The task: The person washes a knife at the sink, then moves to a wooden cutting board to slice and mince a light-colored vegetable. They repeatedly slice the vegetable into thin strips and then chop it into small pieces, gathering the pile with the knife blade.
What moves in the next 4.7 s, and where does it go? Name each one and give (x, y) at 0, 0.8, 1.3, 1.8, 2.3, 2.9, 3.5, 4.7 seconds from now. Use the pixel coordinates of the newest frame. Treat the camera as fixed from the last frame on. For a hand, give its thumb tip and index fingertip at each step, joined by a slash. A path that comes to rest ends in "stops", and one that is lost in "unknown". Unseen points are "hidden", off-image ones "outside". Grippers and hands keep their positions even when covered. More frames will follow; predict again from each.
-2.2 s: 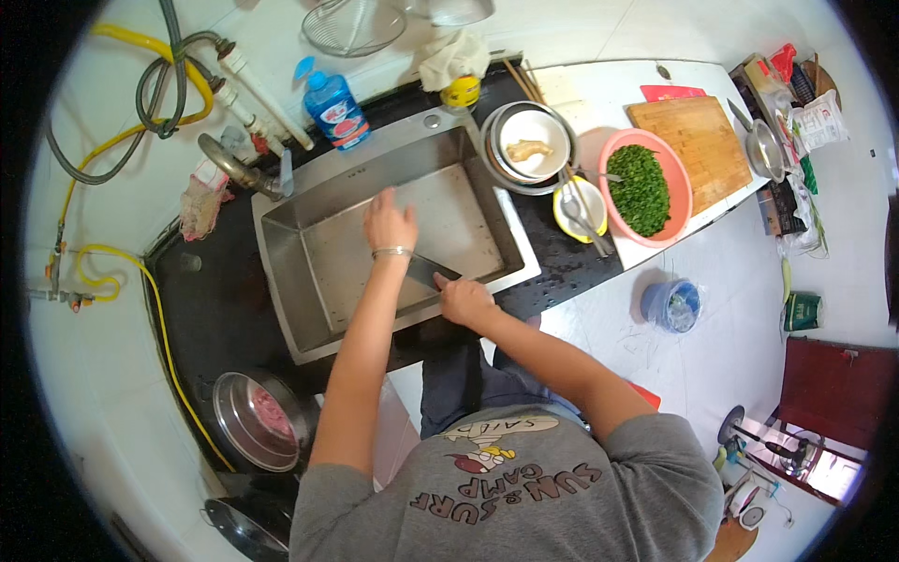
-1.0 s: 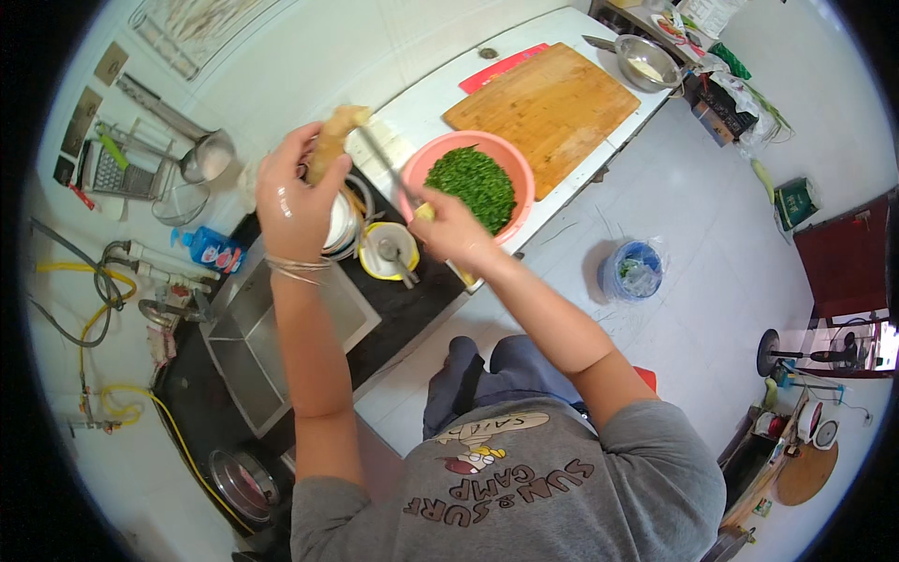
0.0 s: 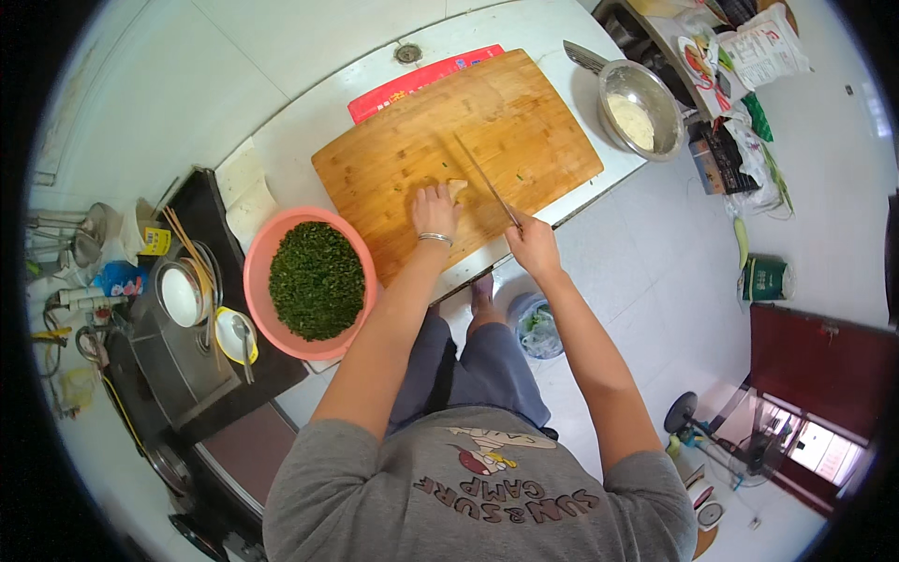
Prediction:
steel cleaver with yellow handle: (489, 184) (458, 188) (460, 185) (458, 172) (446, 181) (453, 173) (443, 186) (456, 184)
left hand: (458, 208)/(441, 192) (460, 208)/(464, 195) stops
right hand: (512, 228)/(508, 207) (500, 209)/(493, 199) (494, 202)/(490, 198) (490, 195)/(486, 190) (485, 200)/(481, 196) (487, 195)/(480, 189) (483, 206)/(484, 203) (498, 205)/(489, 198)

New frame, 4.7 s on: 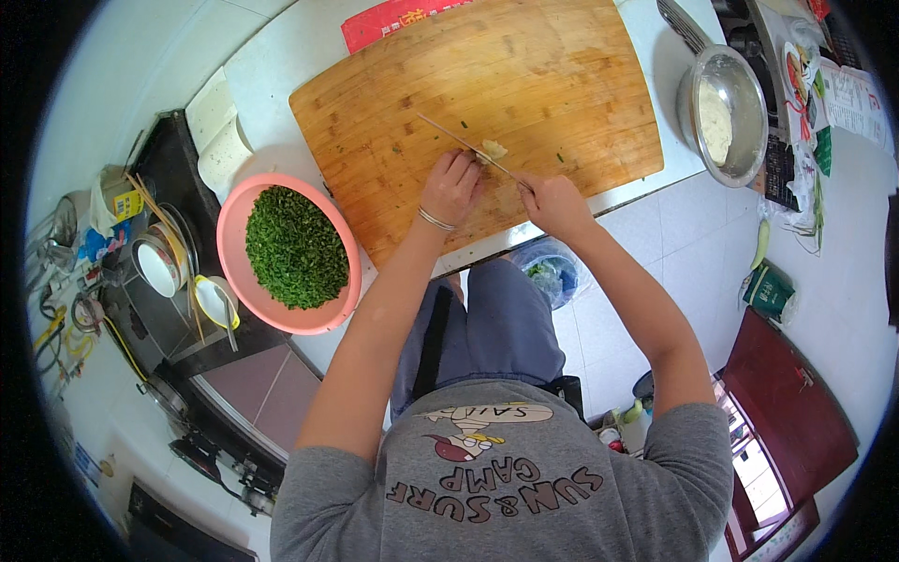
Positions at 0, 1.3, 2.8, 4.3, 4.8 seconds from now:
right hand: (523, 189)/(513, 174) (512, 180)/(502, 164) (507, 171)/(511, 173) (513, 187)/(521, 190) (502, 183)/(513, 187)

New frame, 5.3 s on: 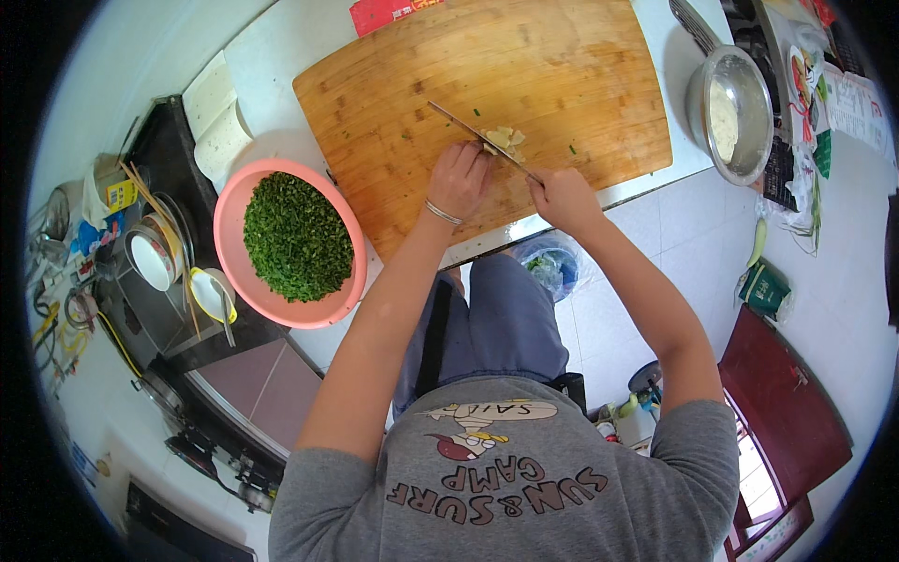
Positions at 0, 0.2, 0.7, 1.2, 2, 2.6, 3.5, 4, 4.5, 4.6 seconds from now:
steel cleaver with yellow handle: (487, 143) (477, 139) (481, 141) (464, 129) (463, 133) (483, 142) (477, 143) (470, 126) (476, 139) (472, 134)
right hand: (528, 181)/(534, 182) (526, 181)/(536, 186) (530, 180)/(536, 183) (513, 169)/(521, 169) (516, 174)/(522, 177) (529, 180)/(536, 185) (527, 182)/(534, 186) (512, 162)/(516, 161) (522, 175)/(528, 175) (510, 164)/(518, 165)

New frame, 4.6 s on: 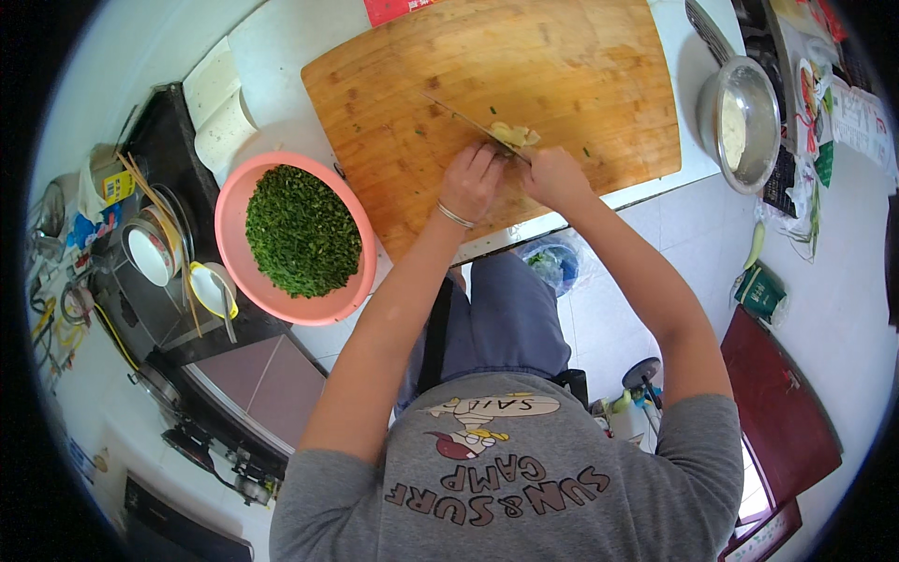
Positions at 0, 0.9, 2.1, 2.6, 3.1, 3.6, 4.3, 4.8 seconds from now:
steel cleaver with yellow handle: (483, 131) (477, 130) (488, 130) (483, 137) (491, 142) (494, 142) (478, 134) (478, 113)
right hand: (522, 163)/(529, 164) (524, 169)/(534, 172) (531, 169)/(538, 173) (532, 172)/(538, 177) (532, 179)/(541, 181) (537, 184)/(544, 190) (527, 177)/(535, 182) (515, 157)/(523, 159)

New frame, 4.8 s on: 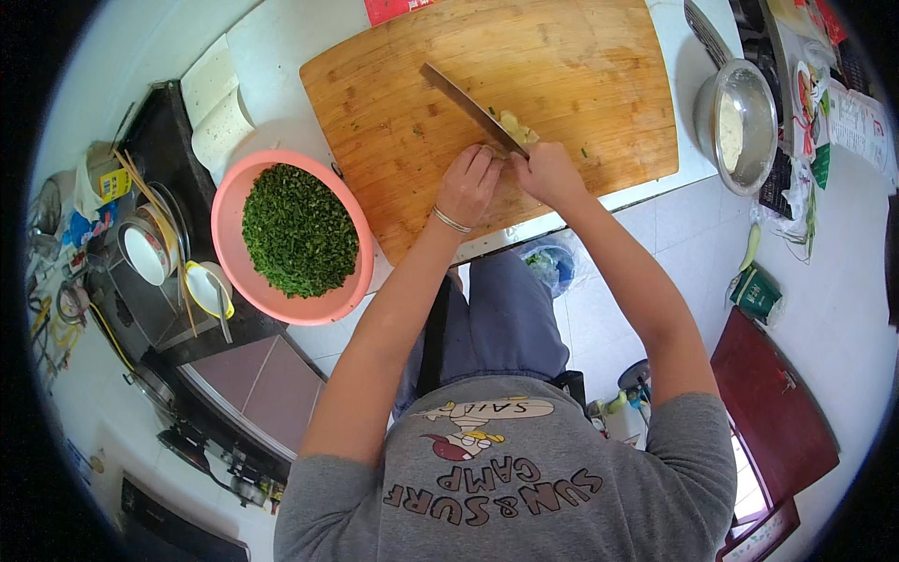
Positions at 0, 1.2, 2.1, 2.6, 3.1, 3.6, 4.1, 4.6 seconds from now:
steel cleaver with yellow handle: (476, 112) (475, 122) (473, 142) (467, 128) (506, 111) (489, 139) (510, 125) (494, 117)
piece of ginger root: (496, 150) (494, 151) (492, 152) (490, 151) (486, 152) (485, 150) (481, 151) (247, 232)
left hand: (493, 174)/(498, 161) (494, 170)/(494, 160) (493, 169)/(494, 159) (491, 170)/(492, 159) (489, 174)/(494, 162) (487, 170)/(489, 160) (486, 171)/(485, 159) (272, 227)/(238, 231)
right hand: (514, 156)/(521, 159) (514, 163)/(521, 166) (522, 183)/(532, 190) (513, 175)/(519, 176) (537, 165)/(543, 171) (534, 182)/(537, 179) (541, 177)/(546, 182) (523, 165)/(534, 168)

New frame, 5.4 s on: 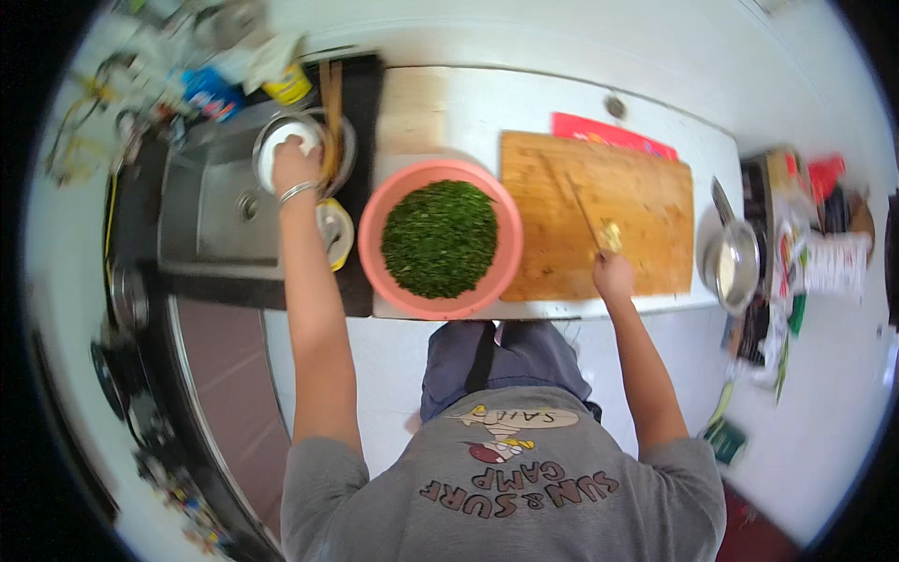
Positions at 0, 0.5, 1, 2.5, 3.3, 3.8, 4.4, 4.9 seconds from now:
steel cleaver with yellow handle: (584, 214) (570, 248) (622, 269) (615, 235) (615, 239) (612, 239) (610, 240) (604, 246)
piece of ginger root: (308, 152) (300, 176) stops
left hand: (315, 147)/(299, 140) (593, 257)/(595, 256) (585, 210)/(595, 196) (591, 251)/(600, 244) (593, 250)/(597, 248) (585, 255)/(600, 243) (594, 253)/(603, 246) (591, 258)/(598, 251)
right hand: (596, 255)/(600, 260) (606, 280)/(613, 261) (632, 307)/(631, 305) (623, 270)/(621, 276) (620, 275)/(617, 282) (617, 276)/(615, 283) stops

